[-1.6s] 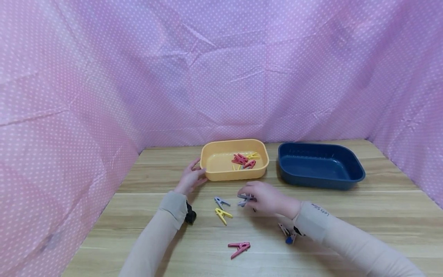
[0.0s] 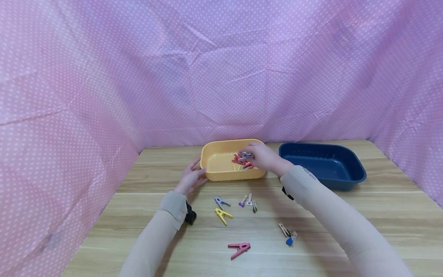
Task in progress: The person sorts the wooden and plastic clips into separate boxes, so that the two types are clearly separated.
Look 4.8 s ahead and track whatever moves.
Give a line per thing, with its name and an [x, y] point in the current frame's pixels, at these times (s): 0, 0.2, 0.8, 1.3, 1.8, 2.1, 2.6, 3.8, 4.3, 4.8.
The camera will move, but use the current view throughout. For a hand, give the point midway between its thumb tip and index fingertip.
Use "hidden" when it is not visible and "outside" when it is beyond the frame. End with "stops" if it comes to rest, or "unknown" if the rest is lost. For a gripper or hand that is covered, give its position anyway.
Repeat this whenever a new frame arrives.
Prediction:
right hand: [242, 157] [243, 156] [249, 156] [252, 155] [252, 157] [249, 164] [245, 176] [236, 200] [231, 217] [226, 238]

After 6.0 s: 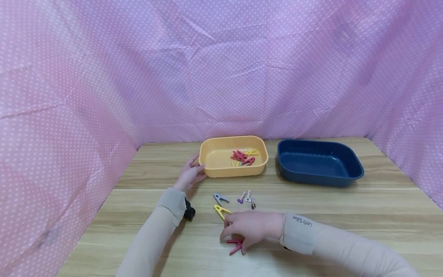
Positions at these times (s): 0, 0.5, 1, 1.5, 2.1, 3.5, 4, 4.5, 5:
pink-red plastic clip: [237, 245] [237, 244] [237, 243] [237, 236] [240, 220] [251, 188] [254, 176] [255, 169] [257, 162]
right hand: [230, 252] [231, 252] [233, 249] [233, 243] [233, 227] [244, 190] [248, 178] [250, 173] [251, 165]

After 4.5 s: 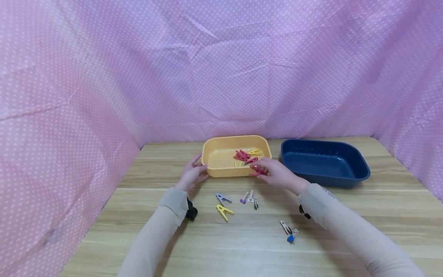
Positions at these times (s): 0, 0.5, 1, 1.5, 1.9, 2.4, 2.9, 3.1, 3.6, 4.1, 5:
pink-red plastic clip: [258, 169] [259, 162] [261, 151] [260, 147] [257, 147] [256, 161] stops
right hand: [253, 173] [253, 165] [255, 152] [255, 148] [253, 148] [252, 147] [252, 146] [252, 147] [249, 151] [242, 158] [229, 174]

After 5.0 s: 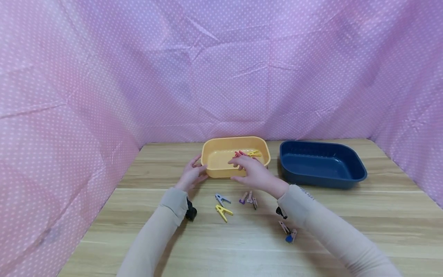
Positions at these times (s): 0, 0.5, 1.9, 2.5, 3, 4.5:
right hand: [228, 172] [217, 180] [211, 206] [215, 216] [216, 217] [218, 219]

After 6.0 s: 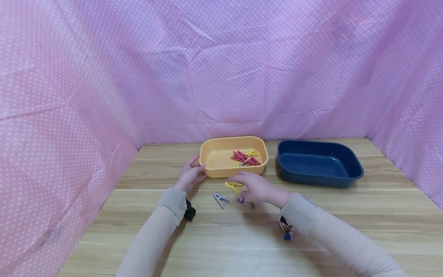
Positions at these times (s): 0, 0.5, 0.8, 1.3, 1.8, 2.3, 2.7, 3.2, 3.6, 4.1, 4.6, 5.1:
yellow plastic clip: [234, 185] [242, 176] [245, 174] [246, 167] [248, 157] [242, 151] [240, 150] [233, 162] stops
right hand: [231, 190] [237, 180] [242, 177] [245, 169] [245, 160] [238, 153] [236, 152] [234, 151] [231, 150] [227, 155] [222, 163] [215, 171]

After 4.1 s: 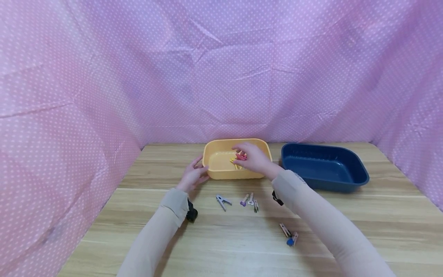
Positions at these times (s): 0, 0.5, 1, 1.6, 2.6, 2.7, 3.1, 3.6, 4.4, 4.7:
right hand: [231, 156] [226, 164] [219, 171] [212, 183] [211, 197] [212, 200] [213, 205] stops

